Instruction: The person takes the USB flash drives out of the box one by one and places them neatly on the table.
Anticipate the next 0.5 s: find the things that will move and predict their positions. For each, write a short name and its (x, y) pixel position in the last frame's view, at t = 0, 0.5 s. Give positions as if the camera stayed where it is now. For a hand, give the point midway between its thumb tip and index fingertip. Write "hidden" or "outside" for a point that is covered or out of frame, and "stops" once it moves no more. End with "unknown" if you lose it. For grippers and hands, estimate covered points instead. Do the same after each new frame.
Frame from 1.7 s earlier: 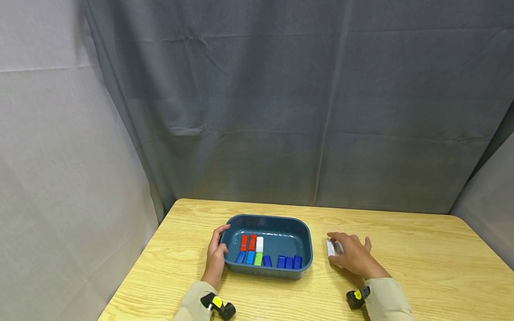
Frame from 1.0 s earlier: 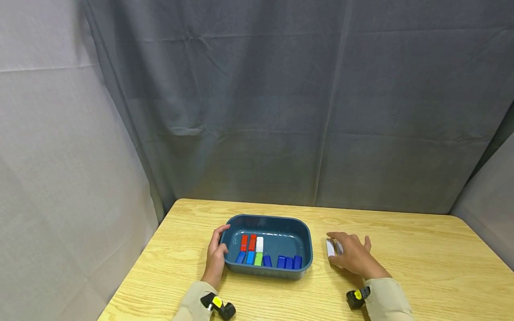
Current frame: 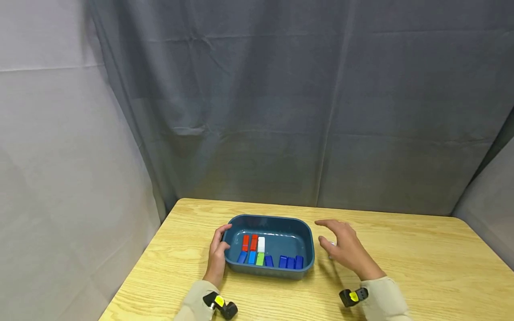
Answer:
right hand: (323, 228) (304, 233)

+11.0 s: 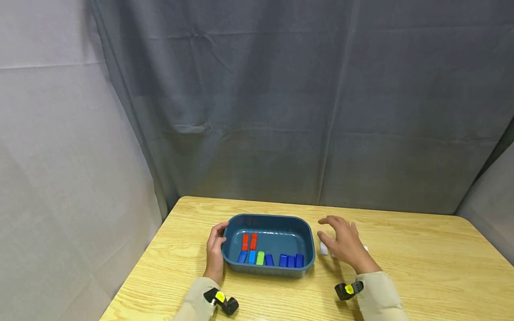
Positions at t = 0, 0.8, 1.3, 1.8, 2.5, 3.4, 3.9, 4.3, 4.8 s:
red USB flash drive: (254, 242) (254, 242) (254, 242) (254, 242) (253, 243) (259, 244) (264, 243) stops
right hand: (325, 226) (290, 232) (272, 234) (261, 237) (262, 242) (266, 241) stops

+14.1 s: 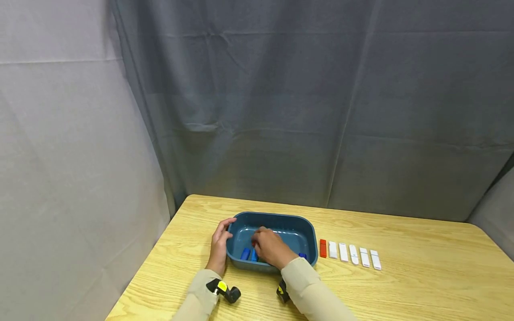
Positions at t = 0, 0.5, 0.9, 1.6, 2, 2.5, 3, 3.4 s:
red USB flash drive: (255, 245) hidden hidden hidden hidden (267, 238) (281, 236) (305, 231)
right hand: (261, 241) (269, 241) (272, 240) (272, 240) (270, 237) (271, 239) (284, 239) (305, 233)

